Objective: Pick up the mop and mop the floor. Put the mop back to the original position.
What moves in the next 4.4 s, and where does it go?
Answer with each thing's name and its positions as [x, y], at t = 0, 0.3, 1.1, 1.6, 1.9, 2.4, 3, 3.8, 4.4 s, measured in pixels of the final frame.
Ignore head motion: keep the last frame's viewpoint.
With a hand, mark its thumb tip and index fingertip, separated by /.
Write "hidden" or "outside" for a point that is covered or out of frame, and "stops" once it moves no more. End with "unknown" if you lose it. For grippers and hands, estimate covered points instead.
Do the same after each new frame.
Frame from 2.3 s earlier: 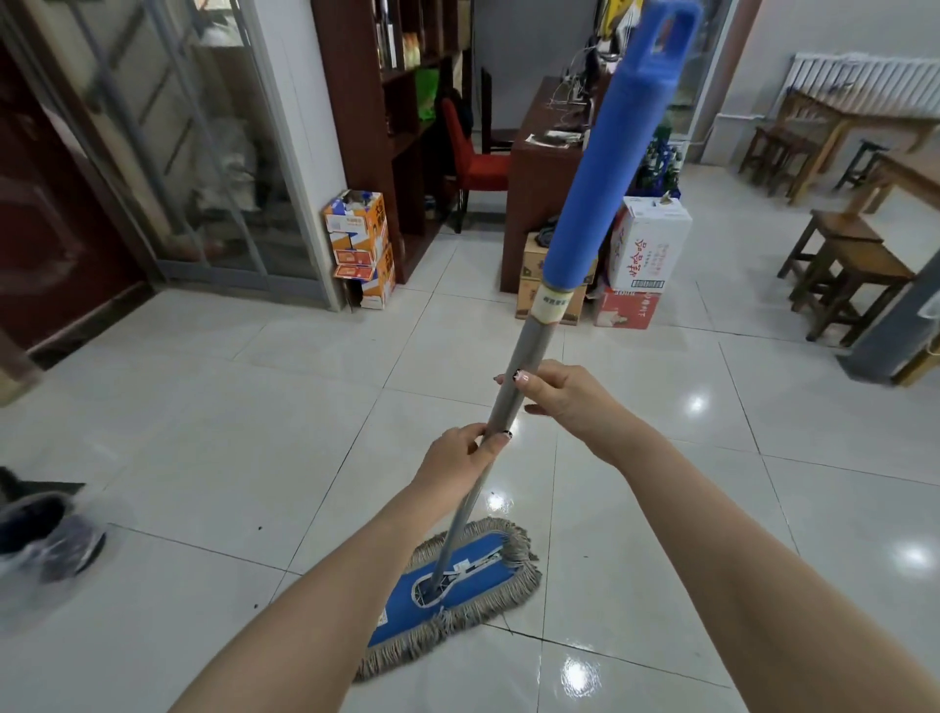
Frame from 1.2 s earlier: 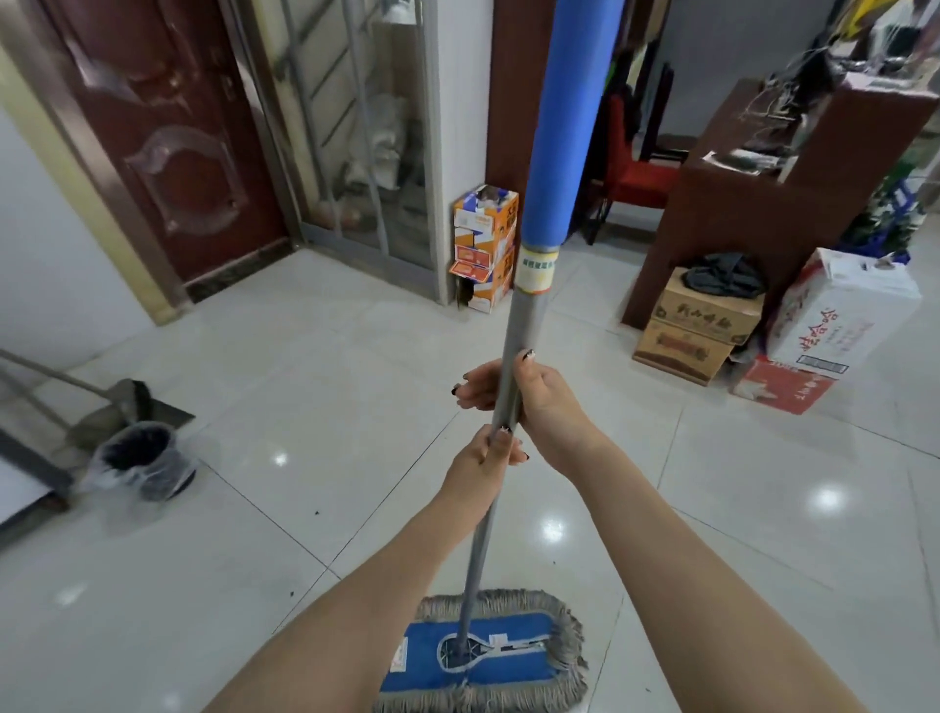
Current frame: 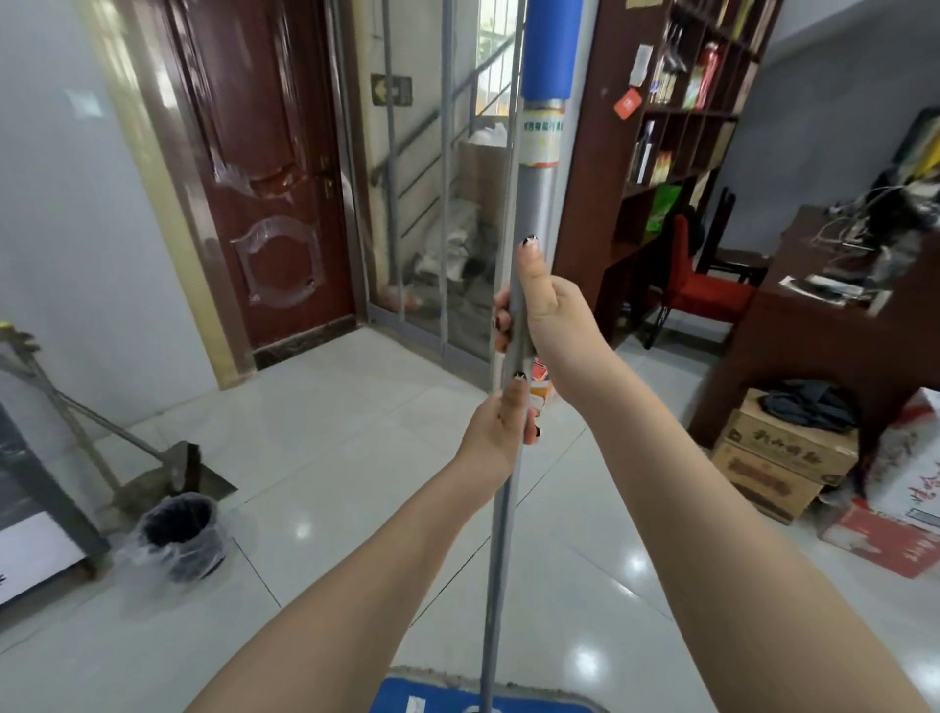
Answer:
blue flat mop with grey pole: [513, 426] [495, 386] [387, 292] [329, 247] [301, 233] [223, 210] [134, 197] [40, 226] [31, 235]
left hand: [514, 367]/[527, 425] [498, 324]/[505, 369] [379, 230]/[391, 257] [310, 183]/[323, 213] [285, 179]/[294, 200] [205, 152]/[221, 179] [112, 148]/[130, 163] [33, 183]/[55, 196] [25, 197]/[46, 207]
right hand: [523, 234]/[498, 307] [503, 204]/[480, 267] [363, 147]/[360, 184] [290, 120]/[290, 152] [264, 117]/[264, 145] [184, 107]/[188, 130] [86, 98]/[94, 119] [8, 139]/[14, 153] [2, 151]/[3, 168]

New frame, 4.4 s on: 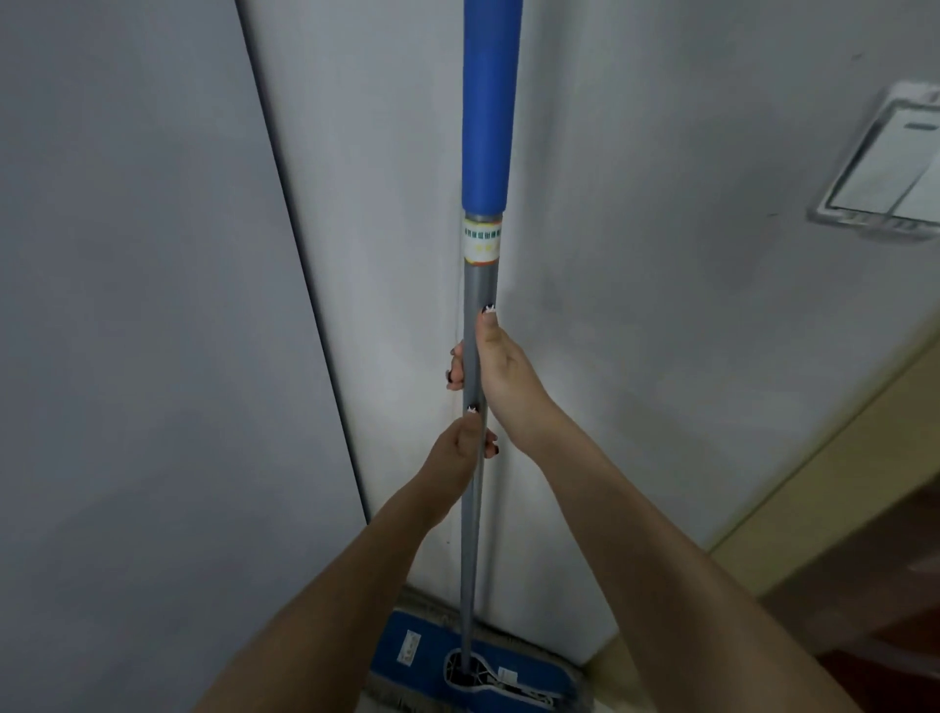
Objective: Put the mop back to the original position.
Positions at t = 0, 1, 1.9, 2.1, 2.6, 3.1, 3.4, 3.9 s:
blue flat mop with grey pole: [474, 412] [382, 396] [406, 449] stops
left hand: [470, 410]/[496, 440] [365, 366]/[380, 389] [273, 398]/[261, 383] [144, 448]/[128, 419] outside unknown
right hand: [486, 305]/[454, 354] [340, 338]/[356, 350] [299, 369]/[325, 355] [215, 384]/[253, 366] outside outside outside outside

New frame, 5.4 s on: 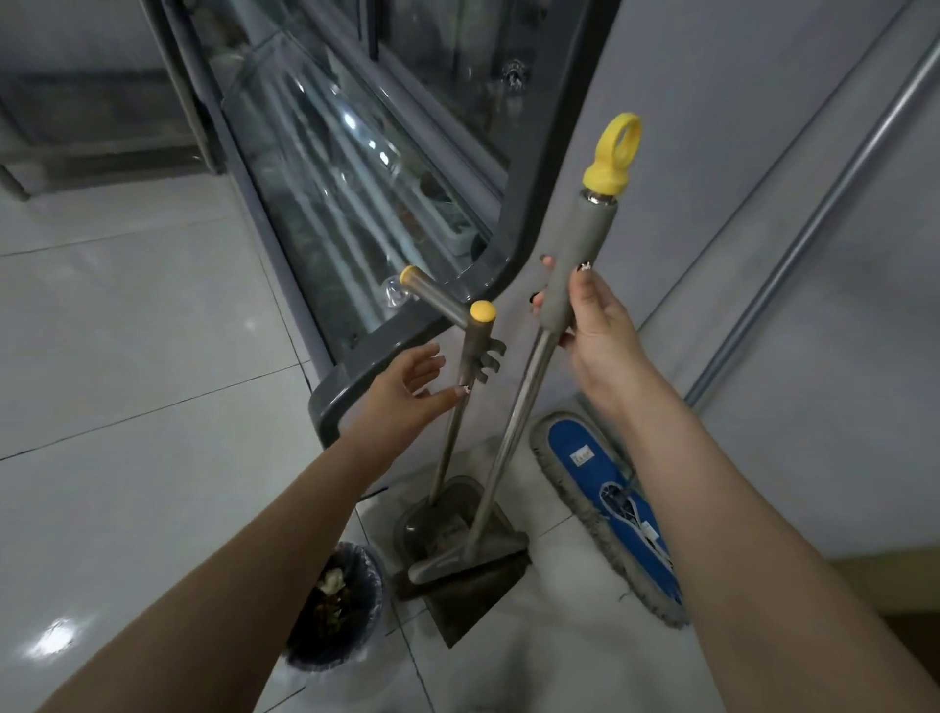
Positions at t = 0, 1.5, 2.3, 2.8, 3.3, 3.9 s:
broom with yellow hanging loop: [521, 412] [487, 369] [501, 377] [503, 380] [502, 383] [496, 393]
grey long-handled dustpan: [446, 453] [460, 457] [468, 478] [473, 484] [466, 486] [451, 478]
left hand: [464, 392]/[441, 345] [502, 383]/[477, 344] [514, 386]/[475, 359] [511, 387]/[479, 364] [512, 393]/[478, 372] [508, 397]/[478, 368]
right hand: [572, 259]/[538, 261] [494, 355]/[448, 299] [518, 362]/[470, 314] [508, 365]/[473, 322] [510, 365]/[475, 319] [505, 357]/[480, 305]

